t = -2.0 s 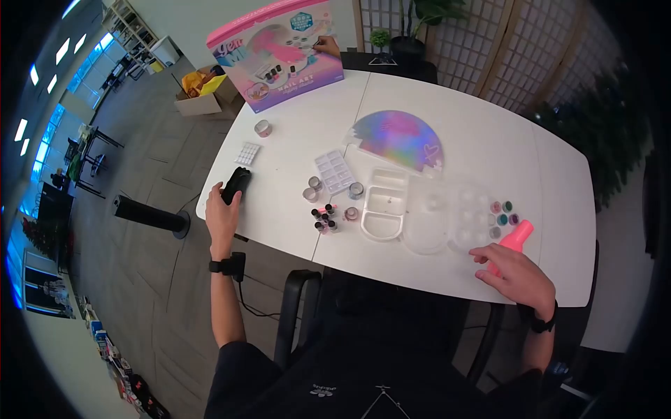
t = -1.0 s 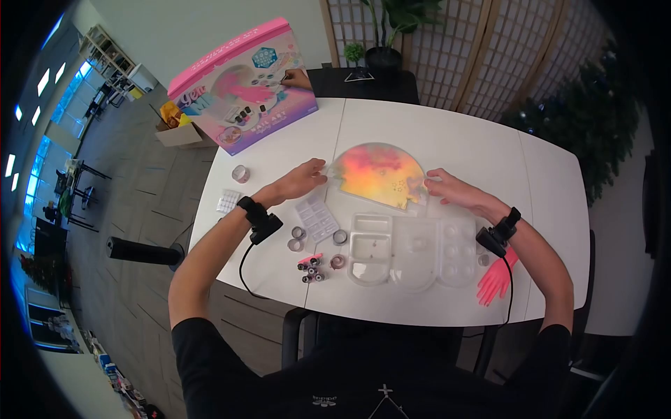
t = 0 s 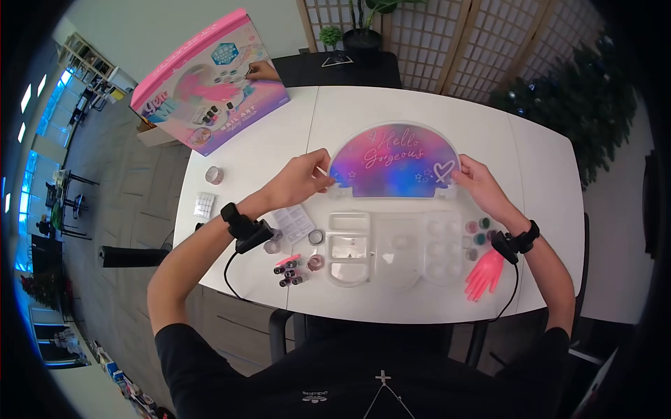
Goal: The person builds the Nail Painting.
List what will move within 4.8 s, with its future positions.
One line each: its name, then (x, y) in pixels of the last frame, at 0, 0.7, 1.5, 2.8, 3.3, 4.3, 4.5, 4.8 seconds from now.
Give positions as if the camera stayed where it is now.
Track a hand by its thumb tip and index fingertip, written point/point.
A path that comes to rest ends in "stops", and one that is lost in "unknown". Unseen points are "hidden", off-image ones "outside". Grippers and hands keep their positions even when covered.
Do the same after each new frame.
holographic semicircular backboard: (393, 162) (397, 194) (396, 204) (399, 201) stops
purple glitter pot: (492, 236) hidden hidden hidden (492, 237) (440, 230) (433, 226) (432, 226)
left hand: (332, 181)/(326, 177) (337, 206)/(329, 193) (338, 221)/(349, 203) (336, 203)/(337, 197) (353, 302)/(372, 277) (402, 301)/(425, 286) (401, 295)/(424, 280) (400, 294)/(424, 279)
right hand: (451, 173)/(443, 167) (457, 198)/(456, 201) (450, 218)/(444, 199) (457, 210)/(454, 200) (496, 235)/(499, 227) (447, 240)/(445, 231) (436, 234)/(437, 226) (434, 233)/(437, 226)

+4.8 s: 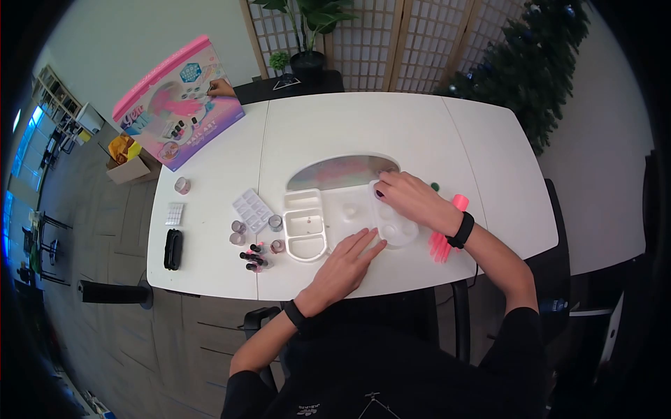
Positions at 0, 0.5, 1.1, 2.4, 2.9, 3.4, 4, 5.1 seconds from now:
green glitter pot: (434, 186) (434, 188) (405, 188) (399, 189) stops
pink glitter pot: (421, 193) (421, 193) hidden (404, 197) (385, 210) stops
teal glitter pot: (431, 203) (431, 203) (431, 203) (431, 203) (431, 203) (431, 203) (431, 201) (403, 206)
right hand: (382, 197)/(384, 191) (438, 195)/(436, 187) (410, 197)/(407, 187) (406, 203)/(406, 194) (387, 218)/(388, 210) (428, 203)/(425, 191) (434, 208)/(435, 200) (430, 224)/(431, 211)

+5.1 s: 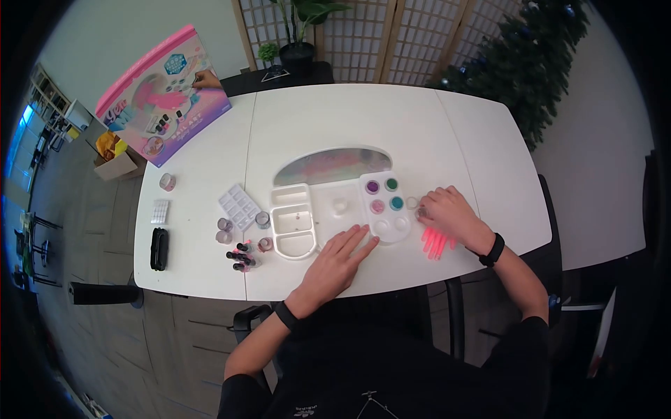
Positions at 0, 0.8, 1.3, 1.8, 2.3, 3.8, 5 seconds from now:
silver glitter pot: (421, 213) (382, 227) stops
white glitter pot: (412, 202) (412, 202) (412, 202) (412, 202) (406, 207) (399, 223) hidden
purple nail polish bottle: (241, 258) (241, 258) (241, 258) (241, 258) (241, 258) (241, 258) (265, 252)
right hand: (424, 220)/(425, 207) (385, 238)/(379, 224) (386, 237)/(380, 222) (385, 235)/(381, 221) (402, 218)/(401, 208) (405, 232)/(401, 215) (346, 252)/(342, 241)

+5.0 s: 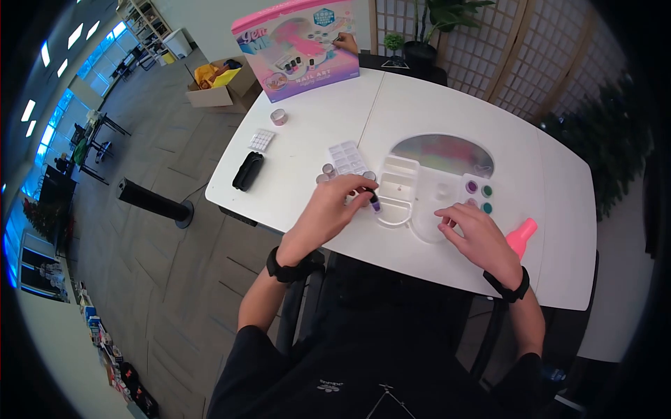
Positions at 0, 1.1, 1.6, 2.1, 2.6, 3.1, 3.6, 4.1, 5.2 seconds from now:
bright pink nail polish bottle: (336, 210) (336, 210) (332, 210) (328, 209) (323, 208) (400, 238) (405, 235) (423, 226) (393, 207)
light pink nail polish bottle: hidden hidden (337, 203) (335, 203) (328, 200) (411, 228) (416, 224) (394, 201) (388, 233)
left hand: (369, 196)/(373, 186) (339, 188)/(347, 179) (336, 210)/(338, 199) (336, 209)/(336, 199) (318, 198)/(319, 188) (395, 219)/(397, 205) (405, 219)/(406, 204) (385, 191)/(382, 184) (388, 241)/(388, 231)
right hand: (443, 227)/(442, 218) (443, 232)/(440, 224) (440, 233)/(437, 225) (440, 236)/(437, 228) (439, 237)/(435, 228) (400, 259)/(405, 213) (408, 247)/(409, 208) (425, 230)/(413, 219) (396, 214)/(395, 201)

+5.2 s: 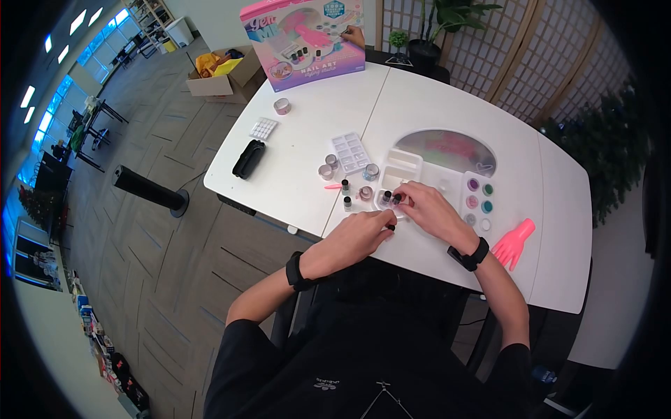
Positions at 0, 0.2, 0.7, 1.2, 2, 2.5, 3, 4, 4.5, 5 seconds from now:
silver nail polish bottle: (347, 203) (347, 203) (347, 203) (364, 204) (398, 205) (411, 198) stops
teal nail polish bottle: (345, 186) (345, 186) (345, 186) (345, 186) (345, 186) (344, 184) (345, 183) (463, 250) (463, 250) hidden
left hand: (390, 234)/(390, 224) (391, 235)/(393, 225) (400, 236)/(403, 226) (354, 201)/(361, 189) (394, 208)/(400, 194) (347, 190)/(348, 176) (345, 185)/(348, 176) (360, 193)/(368, 185) (319, 179)/(323, 171) (348, 195)/(355, 183)
right hand: (399, 208)/(398, 195) (398, 209)/(396, 196) (405, 207)/(402, 184) (425, 216)/(422, 199) (398, 219)/(397, 202) (411, 204)/(411, 195) (411, 204)/(412, 189) (460, 257)/(465, 247) (469, 258)/(477, 236) (455, 251)/(459, 223)

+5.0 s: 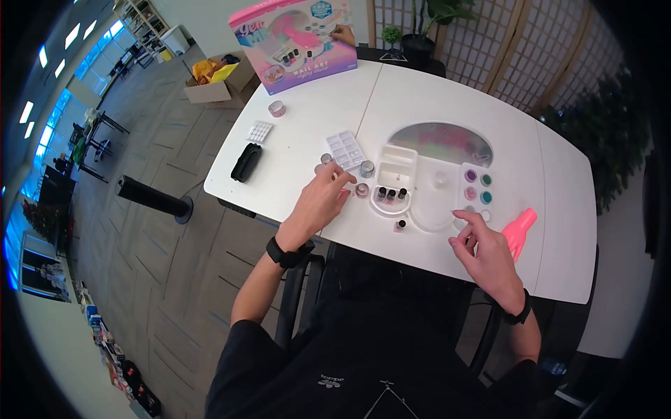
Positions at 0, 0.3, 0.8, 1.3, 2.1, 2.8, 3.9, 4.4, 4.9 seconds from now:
clear jar of blue decorations: (367, 169) (367, 169) (366, 167) (396, 197) (417, 246) (418, 248) (418, 249) (420, 260) (422, 262)
left hand: (344, 193)/(350, 180) (341, 191)/(353, 179) (362, 174)/(368, 166) (380, 214)/(389, 205) (409, 264)/(406, 255) (405, 266)/(412, 257) (411, 264)/(408, 259) (406, 282)/(416, 270) (411, 279)/(418, 271)
right hand: (452, 244)/(455, 215) (437, 252)/(438, 229) (437, 252)/(437, 231) (433, 244)/(433, 224) (410, 262)/(417, 233) (427, 245)/(409, 250) (414, 259)/(420, 235) (428, 252)/(412, 266) (432, 241)/(411, 267)

